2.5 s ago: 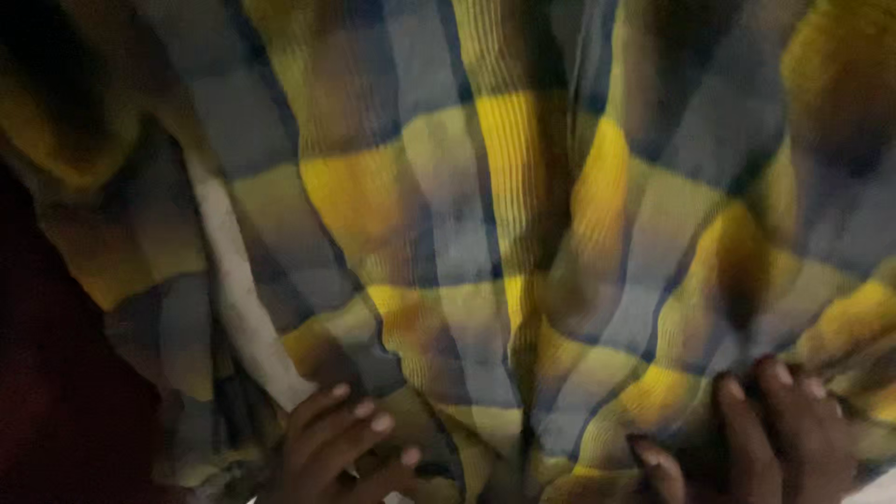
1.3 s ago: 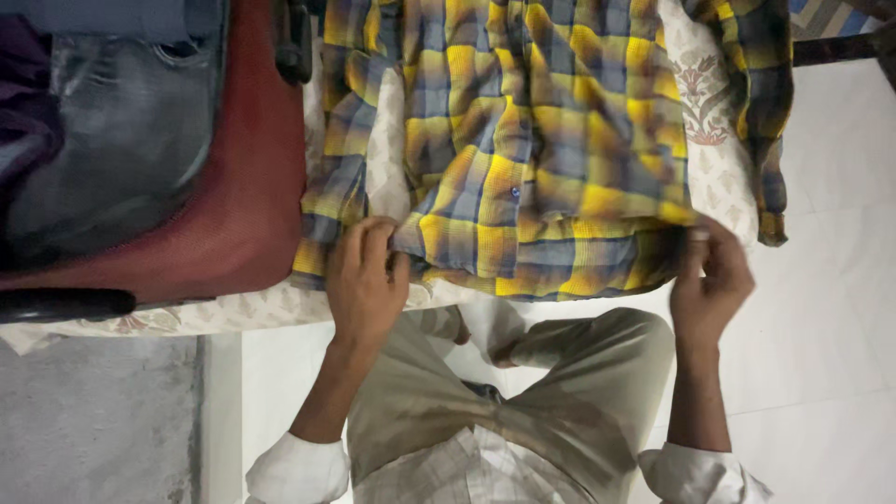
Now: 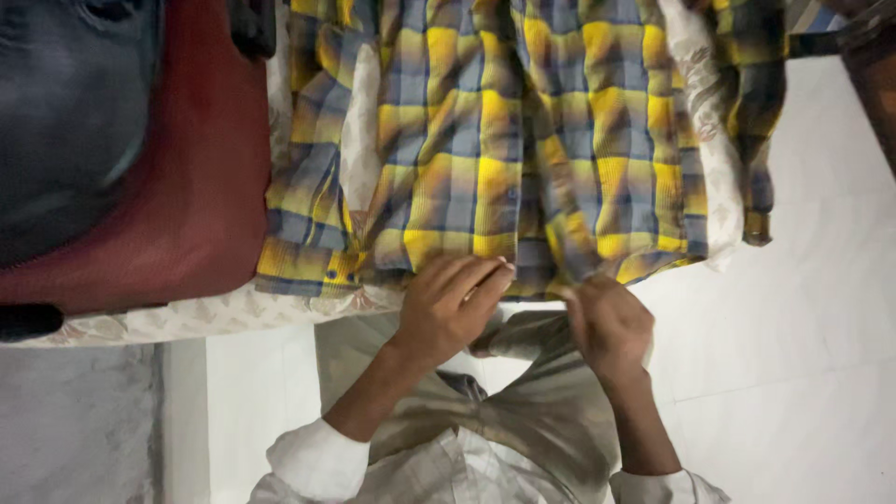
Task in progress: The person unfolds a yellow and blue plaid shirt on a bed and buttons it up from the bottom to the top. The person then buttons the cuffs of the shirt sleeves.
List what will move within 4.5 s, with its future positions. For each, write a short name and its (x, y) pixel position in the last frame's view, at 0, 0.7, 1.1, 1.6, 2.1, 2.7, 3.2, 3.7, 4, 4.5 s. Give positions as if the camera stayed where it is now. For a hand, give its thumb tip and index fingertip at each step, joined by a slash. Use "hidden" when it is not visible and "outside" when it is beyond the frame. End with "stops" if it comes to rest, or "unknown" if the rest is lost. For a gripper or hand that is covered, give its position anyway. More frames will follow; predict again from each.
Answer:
yellow and blue plaid shirt: (521, 98) (517, 105) (531, 116) (532, 113) (530, 117) (528, 99) stops
left hand: (503, 281)/(507, 269) (500, 210)/(496, 191) (508, 199)/(500, 182) (512, 194)/(505, 188) (511, 189)/(511, 189) (512, 189)/(511, 195) stops
right hand: (573, 287)/(584, 287) (577, 253)/(582, 242) (619, 265)/(611, 240) (603, 265)/(602, 245) (528, 309)/(518, 283) (525, 198)/(536, 186) (534, 204)/(537, 199) (529, 207)/(537, 195) (543, 202)/(531, 209) (544, 198)/(540, 195)

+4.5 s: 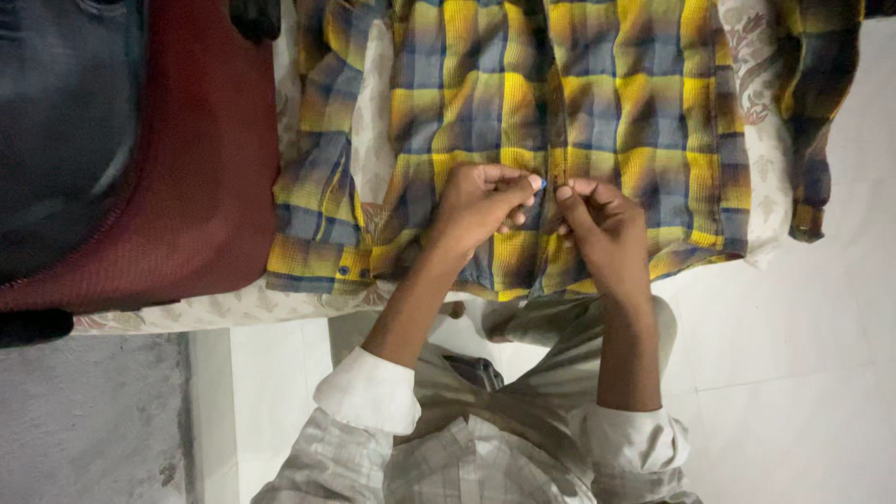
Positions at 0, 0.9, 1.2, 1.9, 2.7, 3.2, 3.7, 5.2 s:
yellow and blue plaid shirt: (553, 84) (566, 104) (554, 99) (553, 95) (539, 67) (555, 44) (544, 3) outside
left hand: (536, 183)/(536, 188) (531, 160)/(528, 170) (544, 164)/(542, 173) (558, 175)/(553, 185) (533, 175)/(524, 175) (557, 24)/(542, 30) outside outside
right hand: (564, 192)/(559, 188) (596, 180)/(592, 173) (557, 188)/(561, 171) (557, 185)/(561, 179) (553, 178)/(555, 176) (586, 112)/(584, 114) outside outside

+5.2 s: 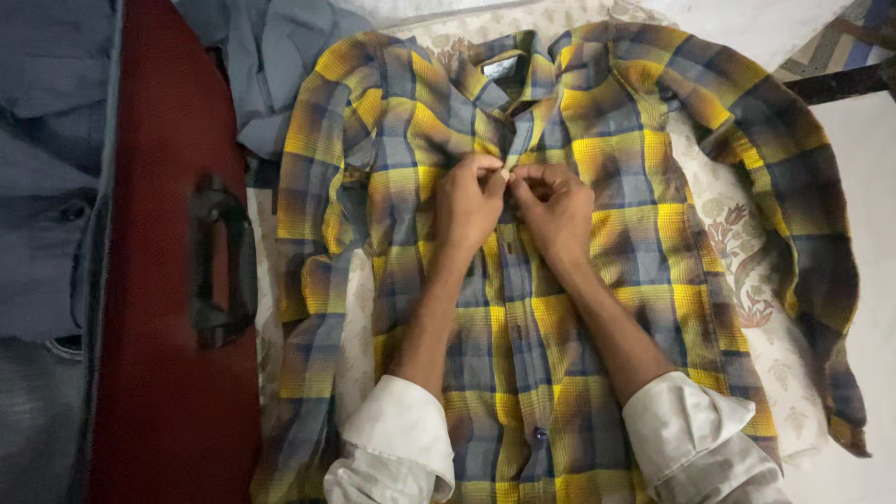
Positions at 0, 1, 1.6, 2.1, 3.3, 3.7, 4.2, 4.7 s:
left hand: (505, 171)/(498, 164) (515, 175)/(512, 174) (493, 149)/(479, 138) (494, 148)/(487, 145) (520, 138)/(522, 132) (519, 140)/(521, 131) (518, 141)/(519, 132) (524, 149)/(521, 143)
right hand: (515, 179)/(520, 174) (520, 165)/(527, 169) (567, 213)/(570, 194) (525, 174)/(537, 151) (532, 154)/(537, 134) (530, 153)/(536, 135) (548, 142)/(531, 141) (527, 155)/(529, 149)

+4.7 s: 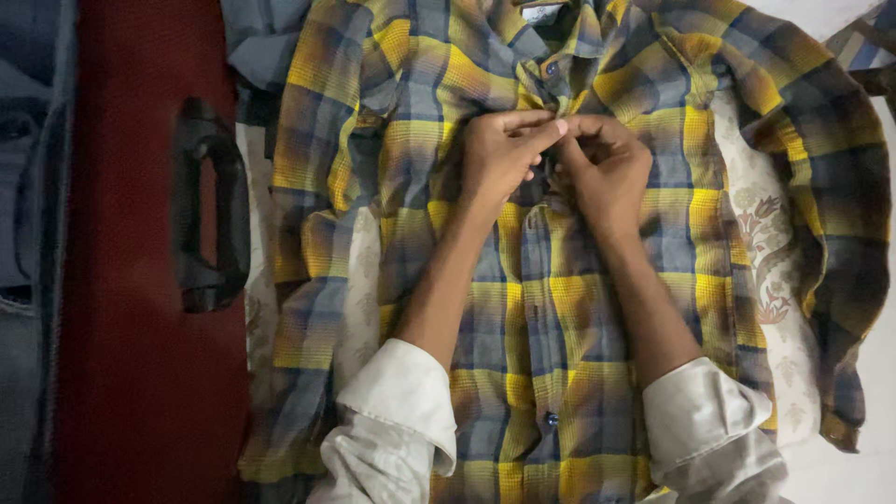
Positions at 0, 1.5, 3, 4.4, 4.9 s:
yellow and blue plaid shirt: (543, 263) (543, 257) (535, 263) (542, 300) (542, 278)
left hand: (559, 123)/(554, 118) (523, 144)/(518, 146) (528, 159)/(526, 152) (517, 196)/(517, 204) (524, 190)/(515, 180)
right hand: (562, 129)/(564, 124) (555, 181)/(569, 166) (545, 165)/(553, 153) (556, 198)/(554, 195) (538, 196)/(538, 191)

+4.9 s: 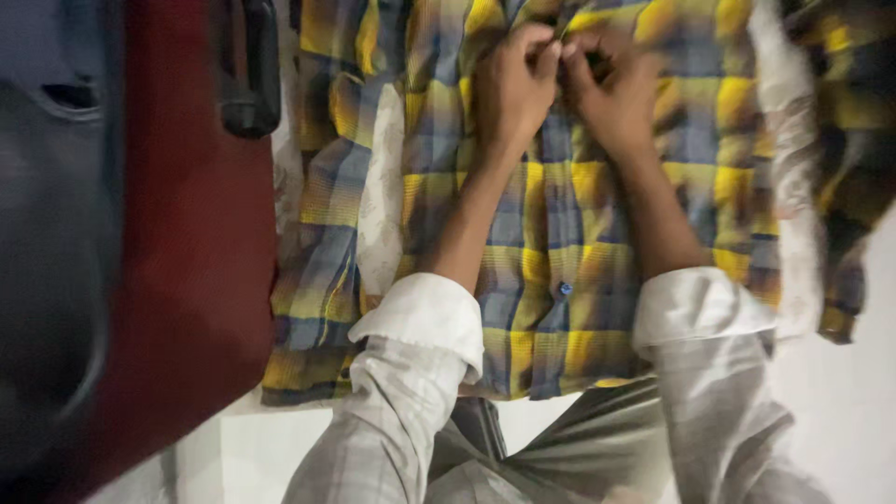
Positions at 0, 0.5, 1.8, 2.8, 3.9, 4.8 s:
yellow and blue plaid shirt: (560, 154) (579, 111) (572, 188) (563, 195) (563, 161) (567, 141)
left hand: (558, 44)/(548, 29) (498, 274)/(479, 213) (362, 407)/(360, 409) (337, 441)/(345, 416) (533, 282)/(528, 269) (563, 219)/(556, 223)
right hand: (574, 51)/(575, 45) (702, 264)/(736, 218) (841, 347)/(845, 336) (839, 377)/(835, 355) (546, 272)/(569, 243) (583, 246)/(581, 232)

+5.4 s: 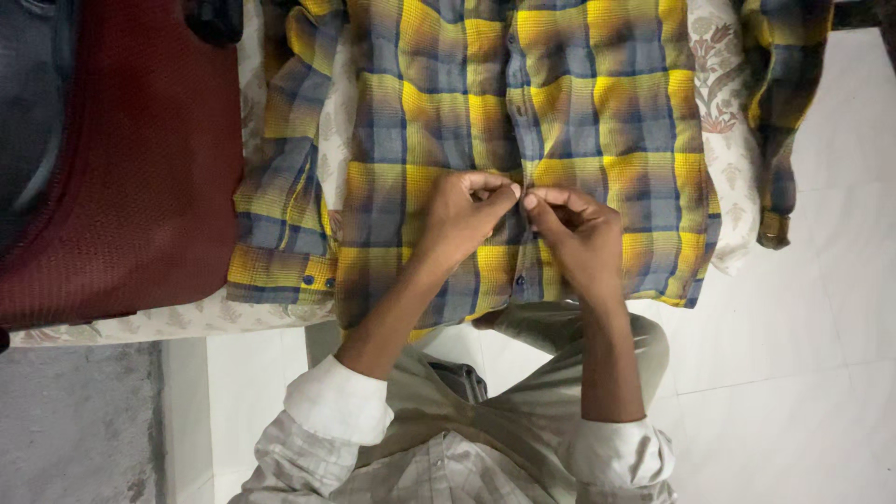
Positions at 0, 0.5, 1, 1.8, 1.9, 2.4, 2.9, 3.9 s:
yellow and blue plaid shirt: (521, 112) (518, 113) (515, 114) (518, 112) (518, 113) (543, 98) (540, 107) (535, 114)
left hand: (517, 187)/(515, 193) (517, 191)/(515, 192) (515, 190)/(513, 189) (508, 188)/(507, 193) (509, 187)/(507, 192) (515, 102)/(518, 103) (526, 104)/(519, 101) (532, 110)/(529, 117)
right hand: (531, 201)/(528, 195) (524, 204)/(530, 198) (533, 199)/(532, 196) (521, 216)/(528, 203) (522, 217)/(530, 205) (549, 121)/(572, 107) (554, 117)/(564, 109) (540, 129)/(543, 116)

